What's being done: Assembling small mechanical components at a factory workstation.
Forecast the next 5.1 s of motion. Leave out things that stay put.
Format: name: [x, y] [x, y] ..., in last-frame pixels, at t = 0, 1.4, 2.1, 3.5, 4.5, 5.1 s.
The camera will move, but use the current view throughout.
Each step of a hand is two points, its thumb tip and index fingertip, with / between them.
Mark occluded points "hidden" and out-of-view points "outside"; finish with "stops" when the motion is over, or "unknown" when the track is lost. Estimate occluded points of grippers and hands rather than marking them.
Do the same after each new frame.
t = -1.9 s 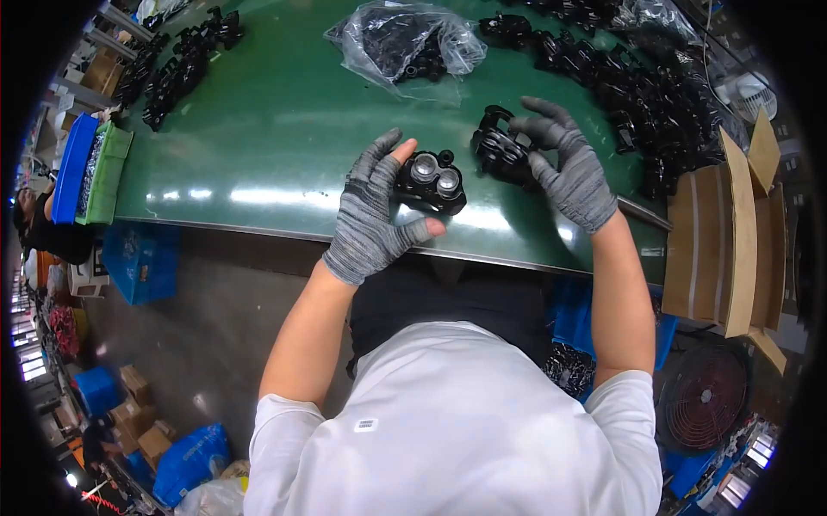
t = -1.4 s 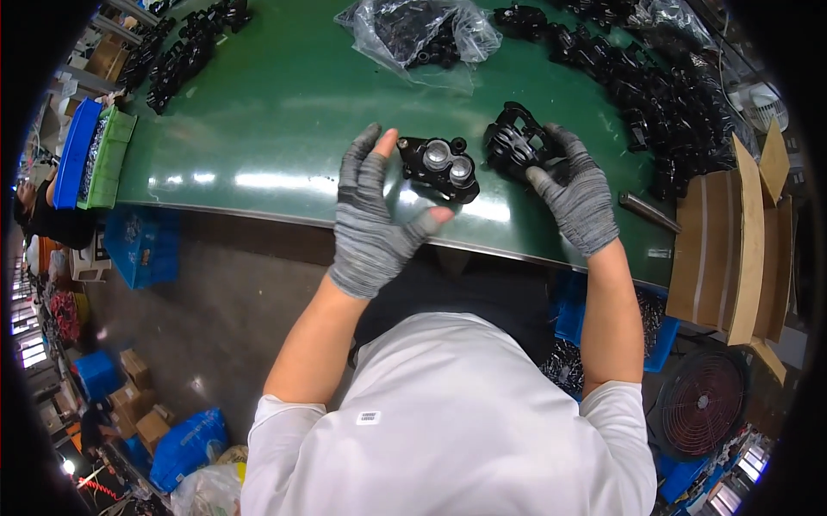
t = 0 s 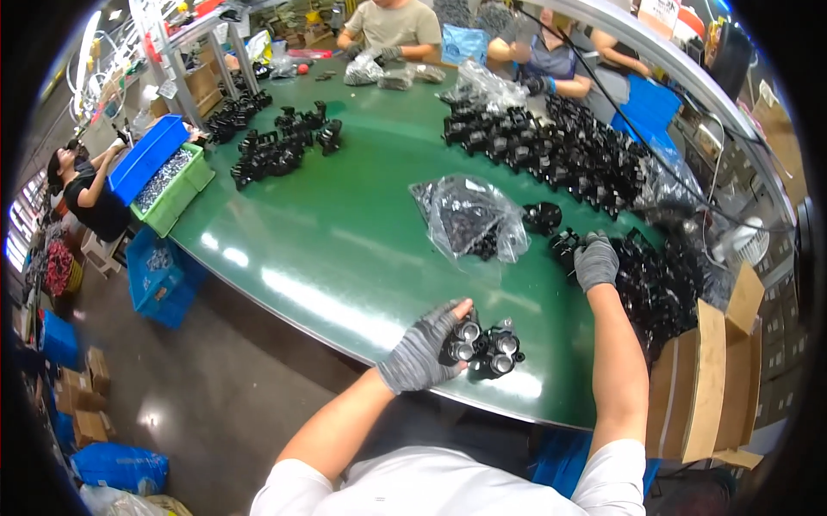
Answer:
black brake caliper: [461, 341] [461, 342] [457, 332] [439, 322] [412, 305] [418, 301]
black brake caliper: [496, 351] [496, 351] [496, 351] [472, 329] [452, 310] [452, 310]
black brake caliper: [569, 249] [531, 344] [531, 344] [501, 321] [485, 303] [485, 303]
black brake caliper: [543, 218] [529, 217] [564, 281] [531, 331] [513, 330] [513, 330]
black brake caliper: hidden [587, 243] [587, 243] [587, 243] [562, 270] [577, 314]
left hand: [461, 363]/[469, 298] [465, 366]/[463, 300] [459, 353]/[465, 286] [457, 360]/[463, 312] [432, 319]/[412, 271] [424, 305]/[410, 264]
right hand: [578, 250]/[585, 245] [523, 225]/[529, 211] [582, 283]/[595, 261] [513, 328]/[541, 309] [571, 278]/[573, 256] [588, 319]/[606, 304]

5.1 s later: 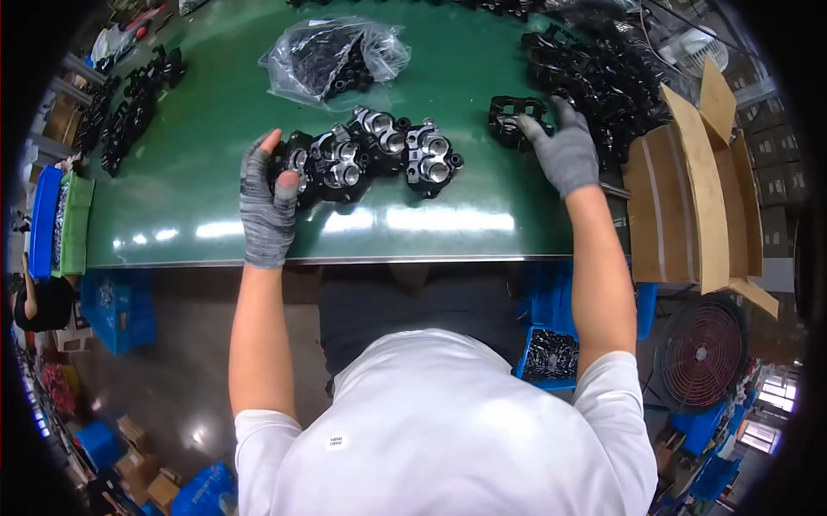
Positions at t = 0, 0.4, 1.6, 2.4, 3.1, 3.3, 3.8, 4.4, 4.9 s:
black brake caliper: [518, 123] [482, 145] [492, 134] stops
left hand: [300, 169]/[275, 132] [282, 163]/[267, 129] [299, 210]/[243, 136] [322, 197]/[263, 127] [329, 187]/[280, 116] [330, 185]/[281, 115] [324, 184]/[281, 120] [318, 188]/[273, 126] [320, 184]/[279, 121]
right hand: [535, 126]/[552, 105] [495, 142]/[485, 103] [706, 212]/[719, 193] [645, 115]/[637, 99] [510, 49]/[497, 40] [519, 55]/[505, 47] [627, 105]/[619, 93] [677, 188]/[674, 176] [698, 161]/[695, 150]

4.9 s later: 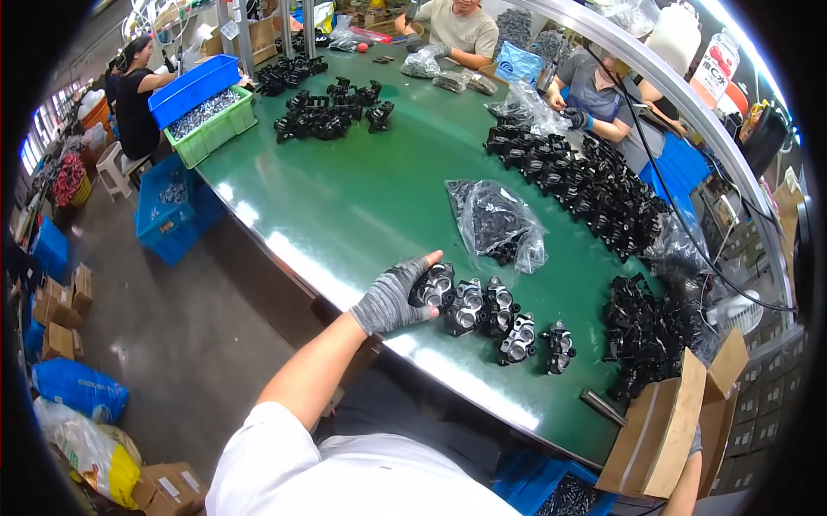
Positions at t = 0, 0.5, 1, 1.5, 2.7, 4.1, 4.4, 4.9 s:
left hand: [435, 314]/[439, 251] [441, 313]/[445, 250] [437, 314]/[442, 252] [442, 308]/[447, 246] [439, 309]/[438, 247] [516, 414]/[525, 406] [497, 409]/[511, 397] [339, 384]/[331, 326]
right hand: [690, 409]/[692, 401] [671, 372]/[672, 365] [695, 362]/[696, 355] [708, 403]/[709, 396] [560, 367]/[576, 351] [558, 391]/[569, 377] [556, 387]/[562, 378] [536, 398]/[541, 386]

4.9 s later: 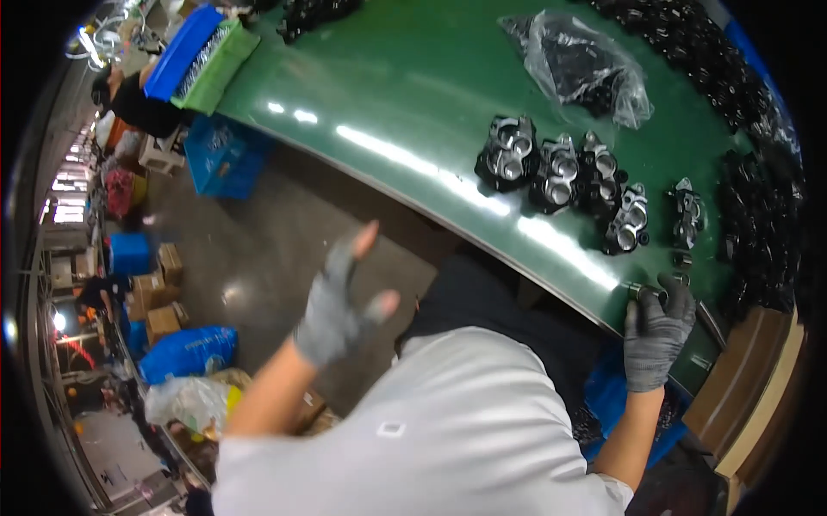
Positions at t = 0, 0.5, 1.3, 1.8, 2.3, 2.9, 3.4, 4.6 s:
black brake caliper: [508, 152] [508, 152] [508, 152] [508, 152] [495, 150] [442, 187] [437, 192] [450, 178]
small metal piston: [636, 290] [636, 290] [636, 290] [636, 290] [621, 278] [513, 209] [476, 173] [464, 172]
left hand: [396, 301]/[369, 233] [365, 319]/[348, 302] [359, 337]/[353, 324] [396, 241]/[387, 200] [494, 198]/[509, 99] [459, 213]/[456, 126] [438, 205]/[466, 124] [436, 145]/[471, 131]
right hand: [642, 298]/[648, 284] [626, 296]/[636, 286] [620, 309]/[630, 302] [619, 296]/[629, 284] [617, 291]/[627, 277] [521, 217]/[523, 198] [483, 173]/[484, 156] [477, 191]/[468, 155]

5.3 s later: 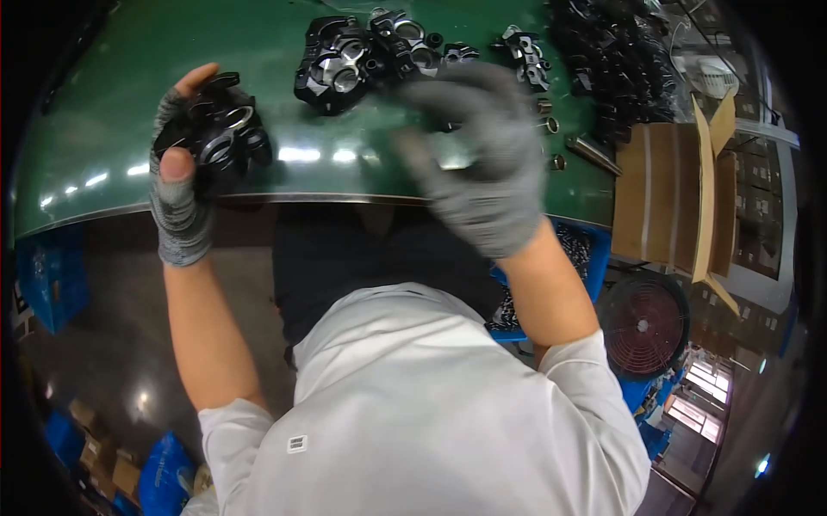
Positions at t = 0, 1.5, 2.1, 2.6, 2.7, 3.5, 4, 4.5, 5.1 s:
black brake caliper: [220, 133] [269, 130] [286, 129] [225, 93] stops
black brake caliper: [336, 64] [336, 64] [336, 64] [336, 64] [336, 64] [366, 89] [385, 119] [387, 119] [357, 115]
small metal piston: [240, 117] hidden hidden [237, 103] [237, 96] stops
small metal piston: hidden [300, 101] [261, 84] [232, 73] [234, 65] stops
small metal piston: [556, 163] [556, 163] [556, 163] [556, 163] [556, 163] [557, 157] [498, 125] [421, 98] [382, 103]
left hand: [183, 153]/[224, 68] [231, 109]/[262, 52] [239, 91]/[258, 54] [272, 127]/[221, 45] [293, 125]/[230, 33] [368, 137]/[357, 25] [392, 174]/[391, 59] [402, 177]/[387, 59] [366, 123]/[369, 43]
right hand: [418, 129]/[431, 96] [281, 157]/[254, 111] [283, 166]/[262, 121] [558, 141]/[574, 125] [585, 166]/[597, 154] [556, 164]/[564, 148] [504, 139]/[502, 122] [421, 98]/[414, 83] [382, 103]/[379, 94]

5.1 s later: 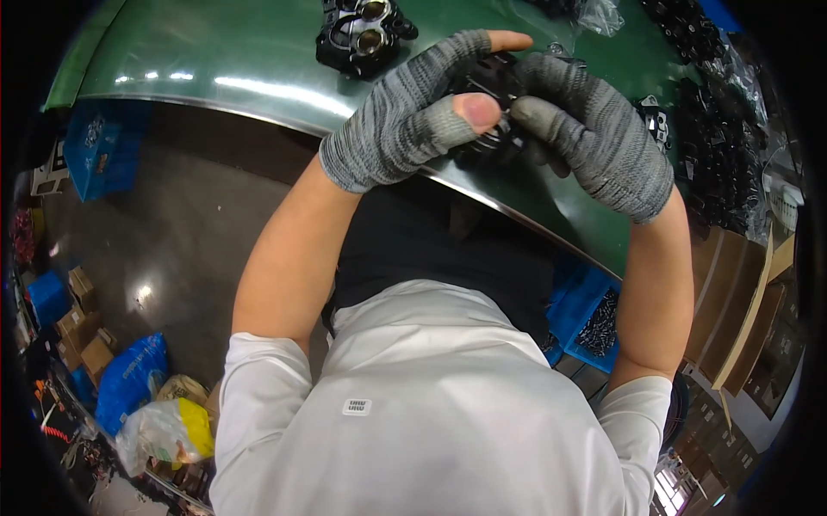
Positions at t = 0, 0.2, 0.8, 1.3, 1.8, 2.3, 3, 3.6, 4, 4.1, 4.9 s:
black brake caliper: [491, 110] [489, 104] [487, 103] [470, 120] [469, 104] [480, 92] [488, 102] [474, 101] [472, 94] stops
small metal piston: [648, 198] [648, 198] [648, 198] [648, 198] [648, 198] [642, 190] [514, 109] [504, 94] [503, 91] [502, 90] [501, 84]
left hand: [511, 123]/[523, 46] [493, 96]/[513, 41] [496, 80]/[510, 49] [471, 76]/[498, 63] [465, 87]/[477, 43] [477, 96]/[486, 34] [514, 121]/[518, 50] [495, 181]/[514, 41] [483, 116]/[506, 35] [473, 165]/[510, 38] [512, 117]/[503, 31]
right hand: [517, 109]/[512, 99] [522, 112]/[515, 79] [495, 126]/[501, 73] [486, 145]/[491, 105] [628, 186]/[650, 170] [645, 195]/[659, 191] [522, 127]/[516, 97] [505, 140]/[506, 95] [494, 114]/[500, 81] [489, 113]/[498, 88] [497, 111]/[495, 96]

